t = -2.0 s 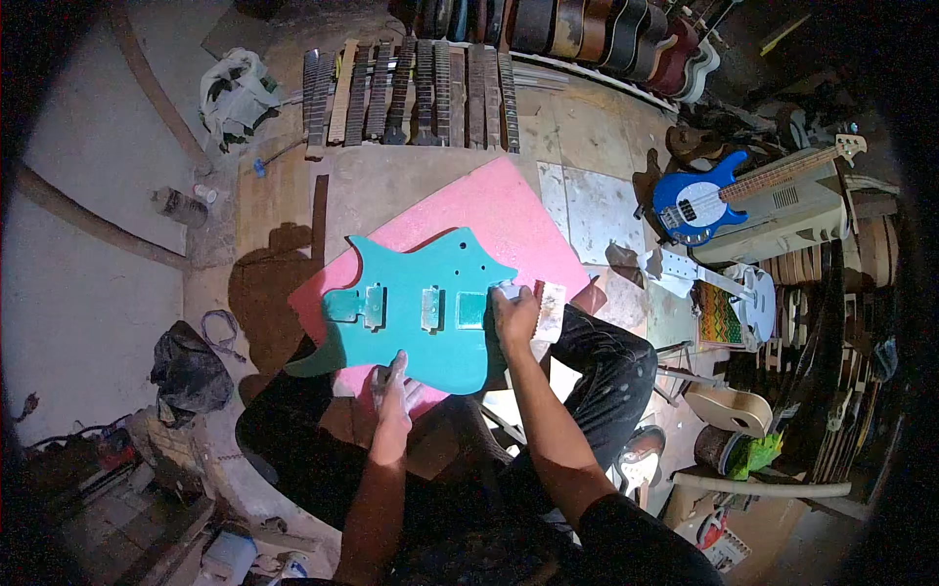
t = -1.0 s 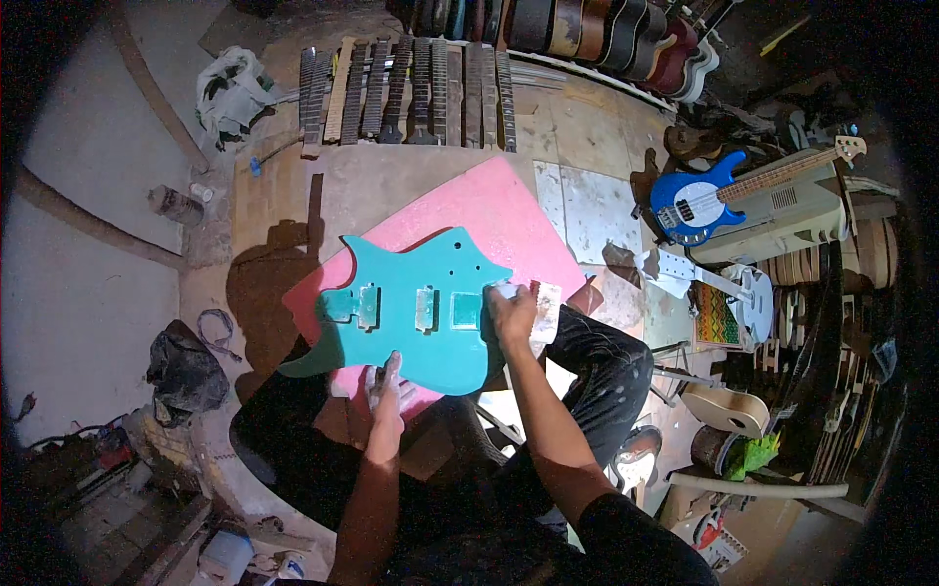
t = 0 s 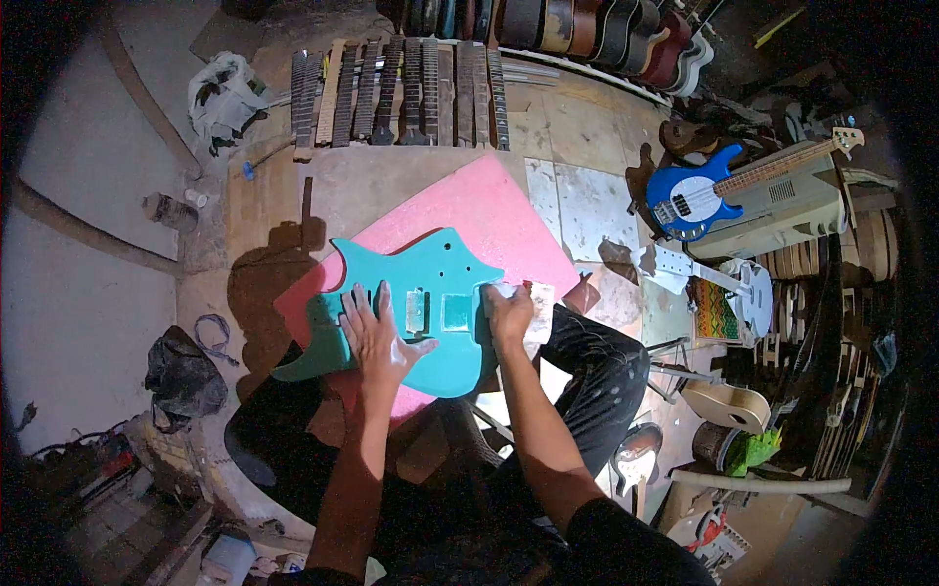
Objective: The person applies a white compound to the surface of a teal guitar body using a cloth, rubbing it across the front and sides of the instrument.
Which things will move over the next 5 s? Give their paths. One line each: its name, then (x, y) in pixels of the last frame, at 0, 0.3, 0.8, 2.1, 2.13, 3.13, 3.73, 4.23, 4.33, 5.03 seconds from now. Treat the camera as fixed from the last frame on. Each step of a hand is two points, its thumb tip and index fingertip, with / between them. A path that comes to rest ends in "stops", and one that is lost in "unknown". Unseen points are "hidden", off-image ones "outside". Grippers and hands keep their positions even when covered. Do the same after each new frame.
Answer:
small white cloth: (503, 292) (505, 294) (522, 299) (496, 300) (496, 299) (495, 296) (516, 294) (490, 289) (498, 290) (493, 303)
right hand: (482, 291)/(492, 292) (489, 292)/(499, 296) (508, 291)/(518, 290) (486, 299)/(501, 303) (488, 295)/(502, 300) (487, 294)/(499, 293) (507, 284)/(509, 289) (479, 291)/(489, 302) (480, 289)/(490, 302) (478, 306)/(489, 309)

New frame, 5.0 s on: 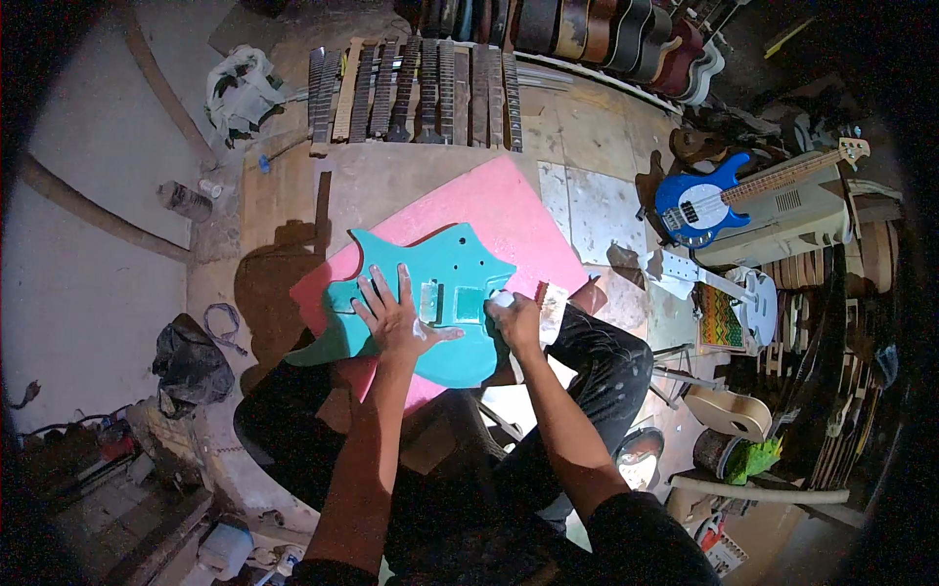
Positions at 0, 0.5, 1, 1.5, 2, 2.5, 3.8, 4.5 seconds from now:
small white cloth: (502, 299) (508, 284) (512, 293) (498, 289) (501, 285) (507, 288) (496, 295) (486, 309)
right hand: (487, 301)/(498, 306) (490, 292)/(499, 292) (496, 293)/(506, 293) (492, 285)/(499, 291) (493, 284)/(500, 290) (498, 284)/(505, 286) (482, 314)/(491, 303) (480, 318)/(481, 304)

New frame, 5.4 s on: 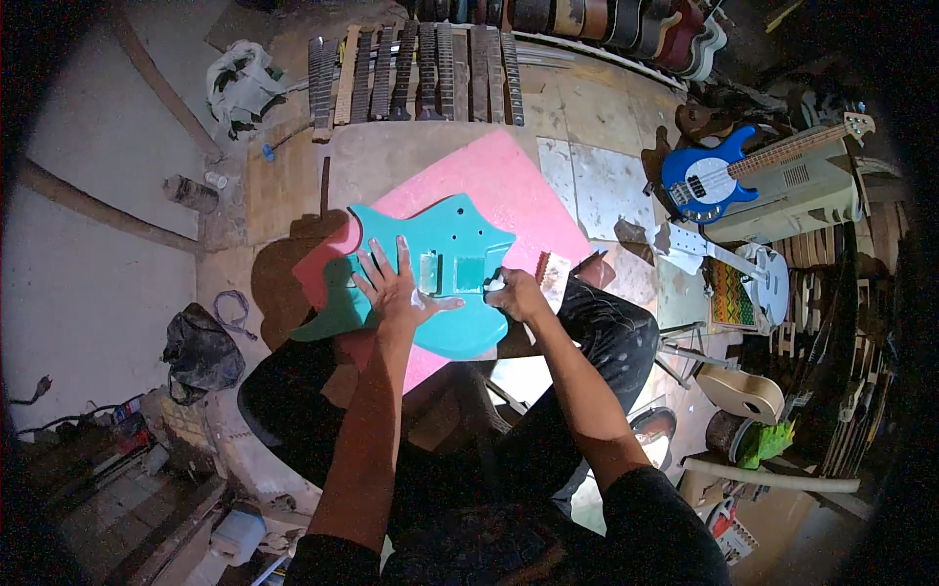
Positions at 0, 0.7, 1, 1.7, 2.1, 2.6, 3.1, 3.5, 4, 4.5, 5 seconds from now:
teal guitar body: hidden (413, 277) (413, 276) (413, 274) (413, 272) (405, 276) (414, 270) (400, 258) stops
small white cloth: (494, 284) (496, 269) (500, 265) (498, 253) (548, 261) (558, 260) (555, 257) (532, 272) (465, 338) (453, 342) (441, 369)
right hand: (490, 289)/(490, 277) (485, 286)/(489, 276) (488, 280)/(491, 270) (487, 260)/(496, 259) (532, 258)/(539, 257) (543, 252)/(548, 245) (566, 246)/(556, 246) (543, 254)/(529, 257) (476, 332)/(479, 327) (465, 355)/(472, 343) (446, 387)/(438, 368)

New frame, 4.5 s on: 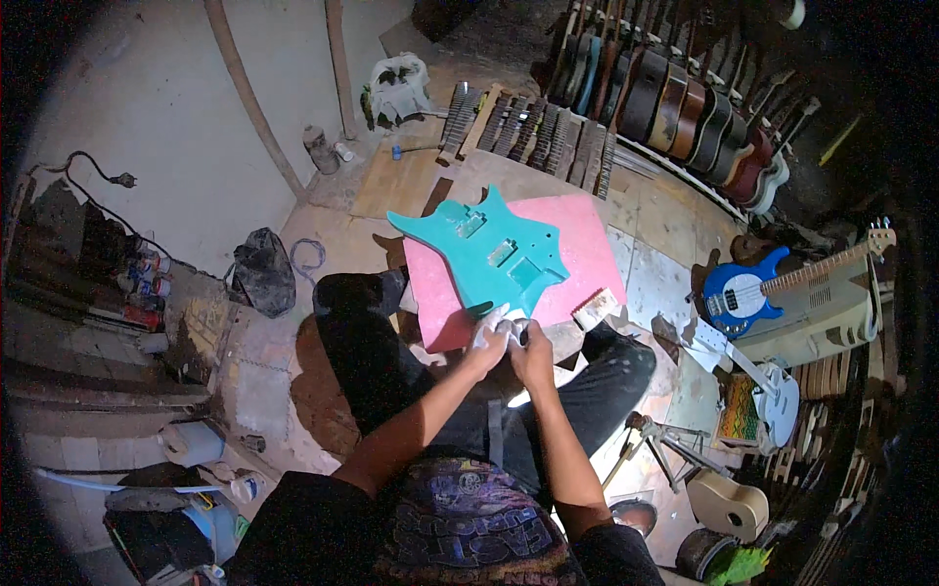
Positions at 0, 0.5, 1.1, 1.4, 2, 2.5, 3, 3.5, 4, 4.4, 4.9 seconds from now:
small white cloth: (506, 328) (487, 347) (524, 337) (544, 330) (515, 330) (509, 326) (515, 335) (508, 324) (515, 337) (515, 338) (531, 310)
left hand: (509, 323)/(505, 308) (495, 338)/(492, 326) (506, 322)/(511, 318) (503, 283)/(482, 255) (503, 268)/(485, 225) (505, 262)/(489, 219) stops
right hand: (513, 338)/(522, 332) (488, 358)/(487, 343) (515, 345)/(520, 340) (545, 339)/(545, 331) (514, 349)/(509, 316) (511, 346)/(507, 315) (513, 349)/(509, 317) (510, 345)/(506, 316) (512, 348)/(509, 323) (512, 351)/(509, 324) (527, 327)/(530, 306)

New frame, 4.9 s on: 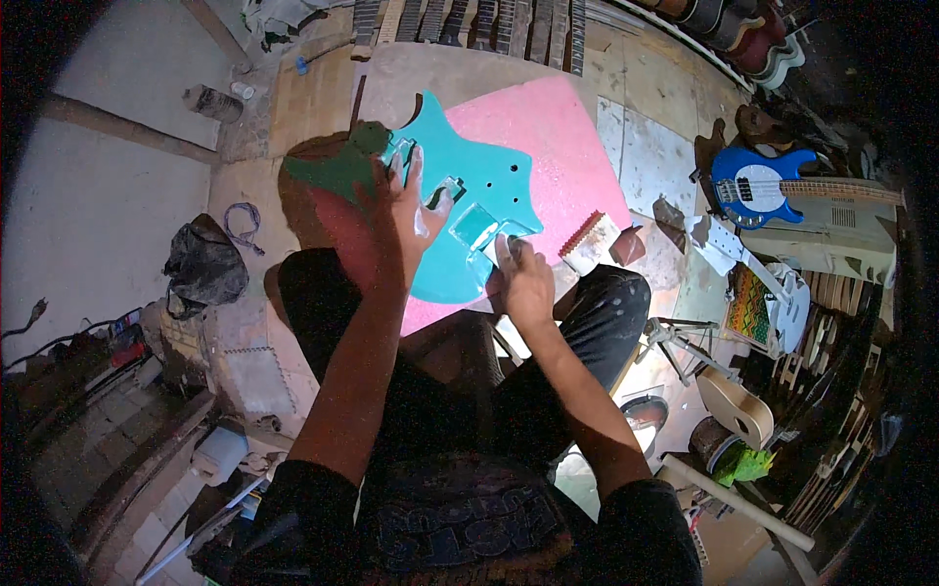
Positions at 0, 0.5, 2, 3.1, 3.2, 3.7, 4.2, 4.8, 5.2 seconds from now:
small white cloth: (502, 249) (488, 272) (489, 278) (496, 256) (487, 283) (498, 252) (490, 277) (482, 268) (478, 282)
right hand: (501, 273)/(500, 245) (493, 285)/(490, 259) (497, 282)/(499, 262) (492, 275)/(500, 260) (492, 277)/(488, 273) (488, 272)/(503, 250) (485, 300)/(478, 265) (483, 300)/(475, 267) (479, 299)/(479, 274)

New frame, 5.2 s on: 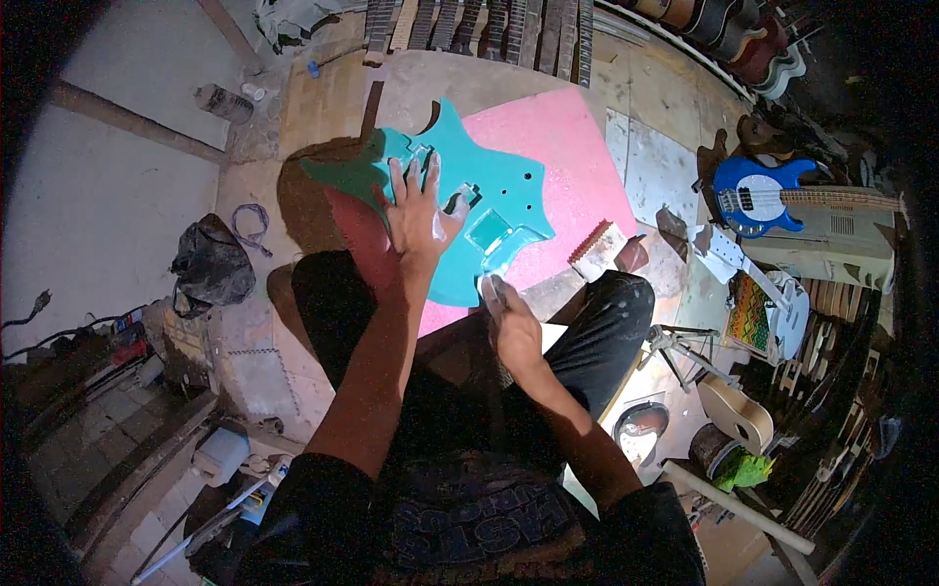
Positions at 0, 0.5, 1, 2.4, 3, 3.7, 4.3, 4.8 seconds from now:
small white cloth: (489, 287) (482, 272) (480, 265) (483, 271) (496, 284) (494, 283) (501, 293) (491, 278)
right hand: (490, 304)/(489, 280) (478, 292)/(481, 269) (477, 289)/(482, 264) (480, 308)/(481, 268) (496, 308)/(490, 275) stops

